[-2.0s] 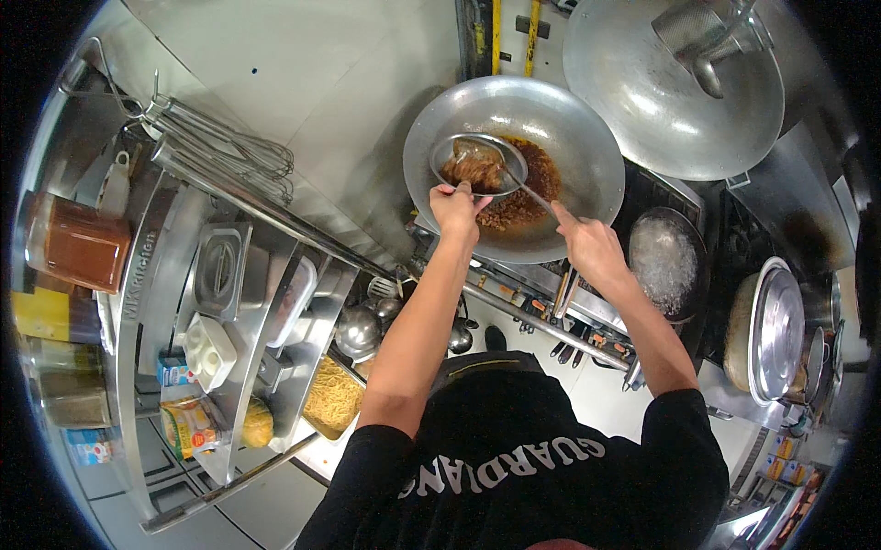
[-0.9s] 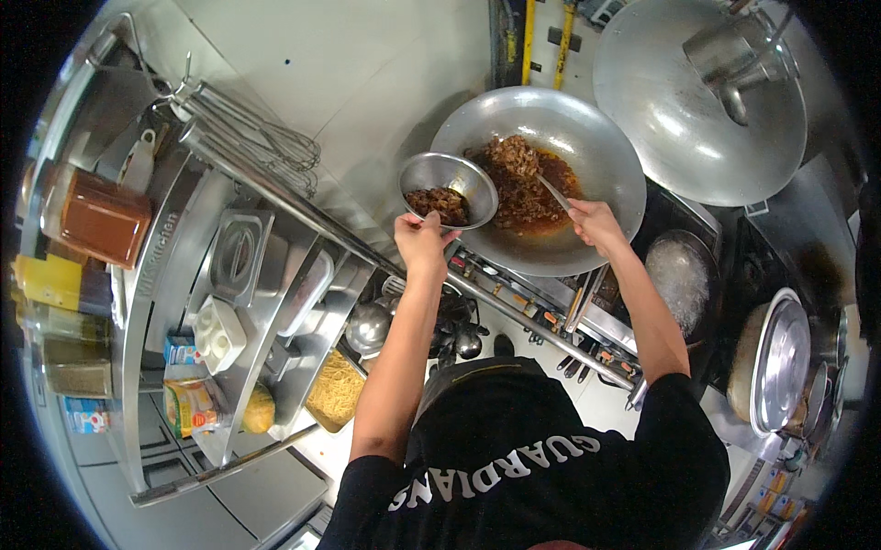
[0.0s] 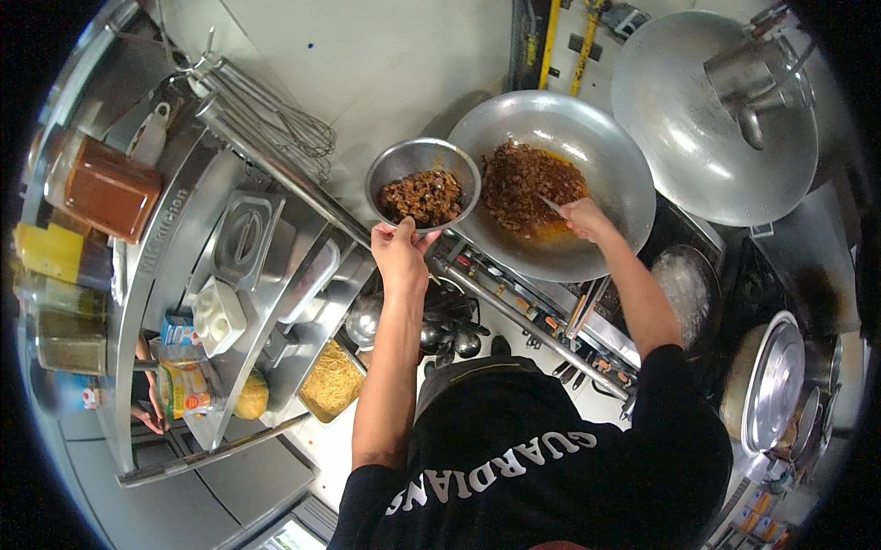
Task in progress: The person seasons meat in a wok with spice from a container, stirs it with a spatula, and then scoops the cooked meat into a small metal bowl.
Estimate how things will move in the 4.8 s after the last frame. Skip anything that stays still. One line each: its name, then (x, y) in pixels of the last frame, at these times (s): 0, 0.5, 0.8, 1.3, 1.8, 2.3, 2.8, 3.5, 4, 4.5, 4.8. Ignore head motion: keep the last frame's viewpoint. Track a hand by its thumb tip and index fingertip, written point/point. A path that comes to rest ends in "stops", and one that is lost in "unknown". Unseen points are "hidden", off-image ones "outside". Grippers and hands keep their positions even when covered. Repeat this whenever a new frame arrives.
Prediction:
small metal bowl: (423, 184) (453, 200) (486, 193) (486, 177) (431, 197) (470, 197) (507, 178) (427, 174) (471, 181) (499, 170) (455, 159)
slotted metal spatula: (546, 201) (534, 180) (561, 178) (618, 199) (551, 176) (553, 178) (592, 184) (542, 178) (551, 173) (601, 170) (598, 223)
left hand: (414, 219)/(399, 223) (441, 226)/(426, 229) (477, 211)/(460, 212) (475, 201)/(457, 204) (416, 232)/(401, 236) (459, 220)/(442, 222) (493, 197)/(476, 197) (416, 209)/(399, 213) (462, 205)/(445, 206) (484, 192)/(467, 193) (440, 195)/(422, 198)
right hand: (568, 212)/(565, 217) (548, 200)/(549, 196) (581, 216)/(582, 202) (643, 229)/(644, 223) (561, 191)/(561, 191) (569, 204)/(568, 197) (625, 234)/(620, 217) (556, 195)/(556, 193) (573, 203)/(572, 198) (636, 224)/(634, 212) (612, 225)/(614, 231)

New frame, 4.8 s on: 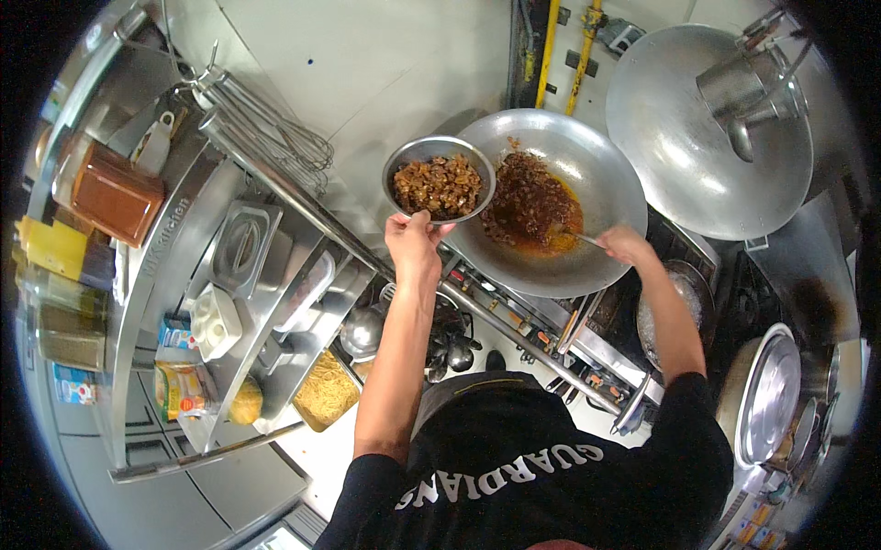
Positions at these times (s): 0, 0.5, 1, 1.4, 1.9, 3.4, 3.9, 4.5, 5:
small metal bowl: (438, 180) (414, 220) (472, 207) (489, 191) (415, 199) (412, 188) (415, 217) (483, 194) (435, 169)
slotted metal spatula: (582, 238) (527, 186) (553, 186) (578, 186) (536, 188) (550, 220) (522, 191) (550, 194) (598, 252)
left hand: (424, 215)/(406, 218) (403, 251)/(388, 254) (459, 227)/(442, 227) (471, 216)/(456, 216) (397, 236)/(385, 239) (395, 226)/(379, 230) (400, 249)/(386, 253) (469, 211)/(453, 210) (418, 199)/(404, 201)
right hand: (596, 240)/(598, 246) (540, 205)/(541, 205) (575, 220)/(576, 209) (609, 233)/(608, 221) (554, 205)/(555, 202) (567, 226)/(565, 231) (539, 214)/(538, 206) (586, 238)/(585, 221) (615, 250)/(624, 253)

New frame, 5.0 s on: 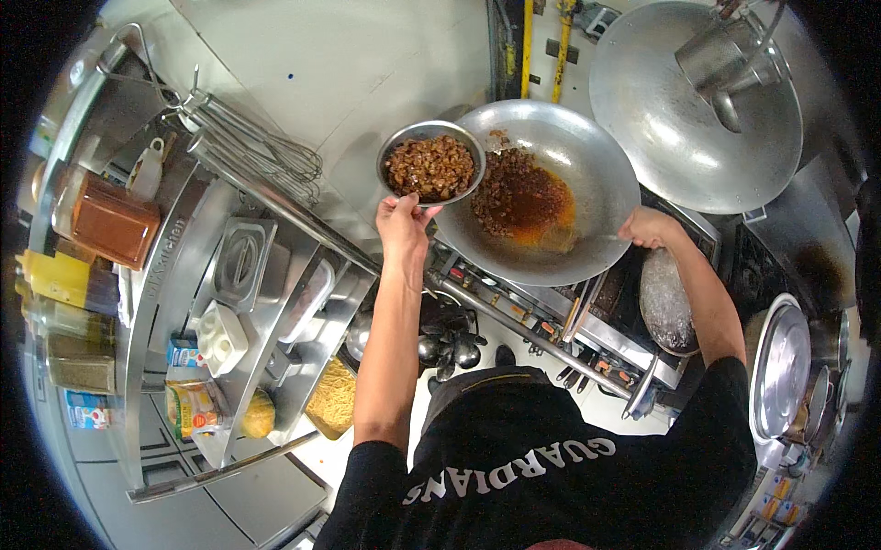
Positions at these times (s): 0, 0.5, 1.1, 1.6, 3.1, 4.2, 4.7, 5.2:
small metal bowl: (431, 164) (411, 183) (489, 186) (436, 141) (491, 196) (427, 199) (410, 260) (388, 334)
slotted metal spatula: (602, 238) (522, 182) (544, 181) (586, 215) (547, 193) (538, 164) (538, 184) (545, 210)
left hand: (416, 195)/(402, 198) (398, 217)/(383, 221) (473, 208)/(457, 209) (415, 179)/(402, 181) (476, 217)/(459, 216) (414, 238)/(402, 242) (393, 299)/(383, 297) (379, 372)/(370, 361)
right hand: (618, 234)/(628, 237) (545, 204)/(544, 199) (598, 234)/(596, 213) (610, 222)/(611, 223) (587, 244)/(586, 224) (571, 182)/(574, 182) (574, 202)/(575, 202) (580, 235)/(578, 225)

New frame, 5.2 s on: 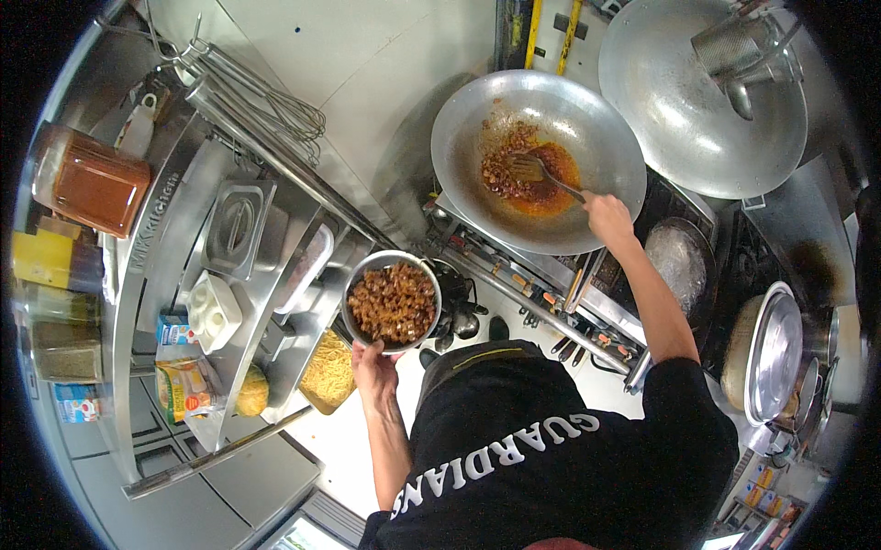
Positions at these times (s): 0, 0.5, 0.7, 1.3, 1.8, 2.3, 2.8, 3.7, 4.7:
small metal bowl: (392, 301) (374, 344) (370, 353) (358, 496) outside outside outside outside hidden
slotted metal spatula: (553, 180) (566, 222) (565, 221) hidden hidden hidden hidden hidden hidden
left hand: (382, 341)/(373, 330) (373, 386)/(358, 371) (374, 398)/(360, 382) (379, 511)/(377, 514) outside outside outside outside unknown
right hand: (588, 207)/(586, 197) (585, 275)/(587, 249) (583, 274)/(586, 251) (372, 456)/(369, 454) outside outside outside outside unknown

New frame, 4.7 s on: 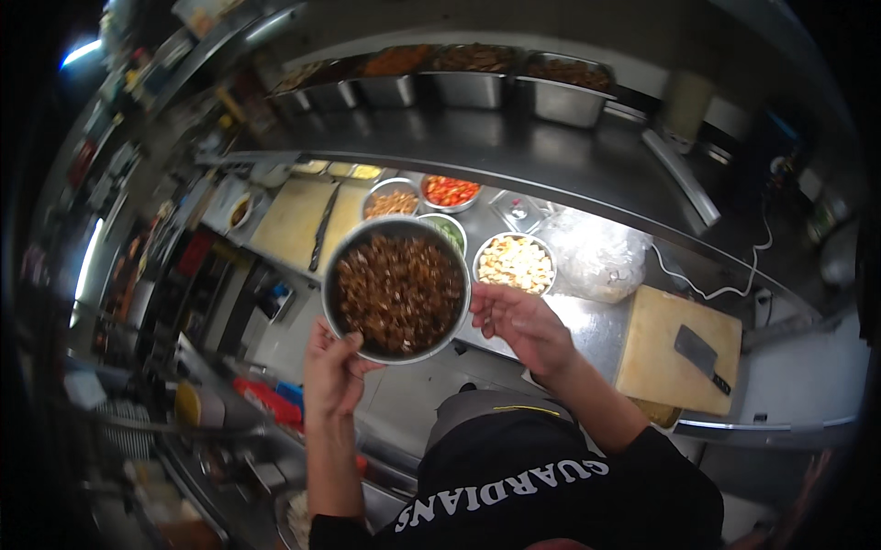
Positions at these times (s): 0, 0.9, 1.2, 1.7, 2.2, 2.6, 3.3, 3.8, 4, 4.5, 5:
small metal bowl: (396, 289) (641, 147) (629, 132) hidden hidden hidden hidden hidden hidden hidden hidden
left hand: (359, 336)/(349, 315) (592, 134)/(585, 135) (582, 121)/(585, 125) (748, 241)/(714, 196) unknown
right hand: (519, 321)/(476, 290) (684, 426)/(694, 413) (689, 466)/(699, 454) (719, 493)/(727, 484) (702, 547)/(706, 545) outside outside outside outside outside outside

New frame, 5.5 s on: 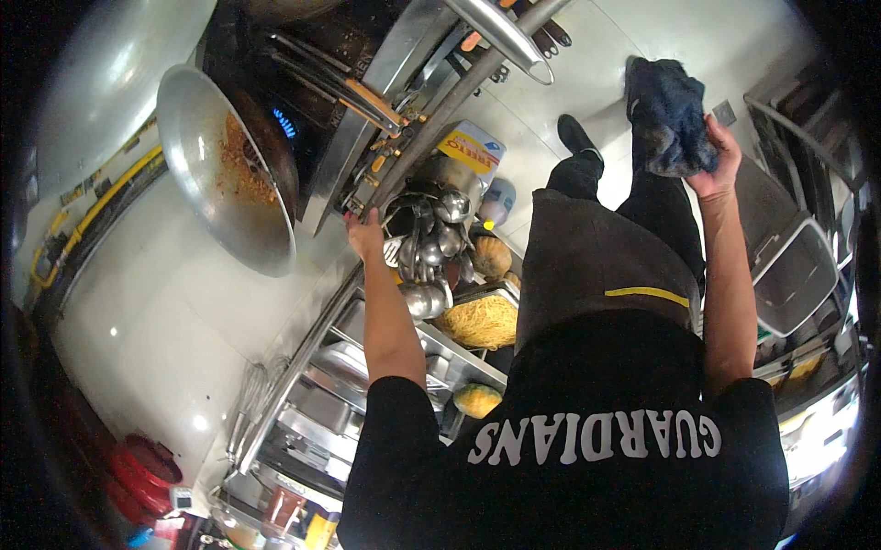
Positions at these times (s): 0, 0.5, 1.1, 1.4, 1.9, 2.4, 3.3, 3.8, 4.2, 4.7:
dark blue cloth: (669, 118) (657, 142) (650, 73) hidden hidden hidden hidden hidden hidden outside
left hand: (374, 210)/(356, 215) (373, 211)/(352, 217) (374, 205)/(354, 211) (448, 183)/(430, 169) unknown
right hand: (714, 118)/(697, 109) (700, 147)/(672, 119) (685, 71)/(654, 43) unknown

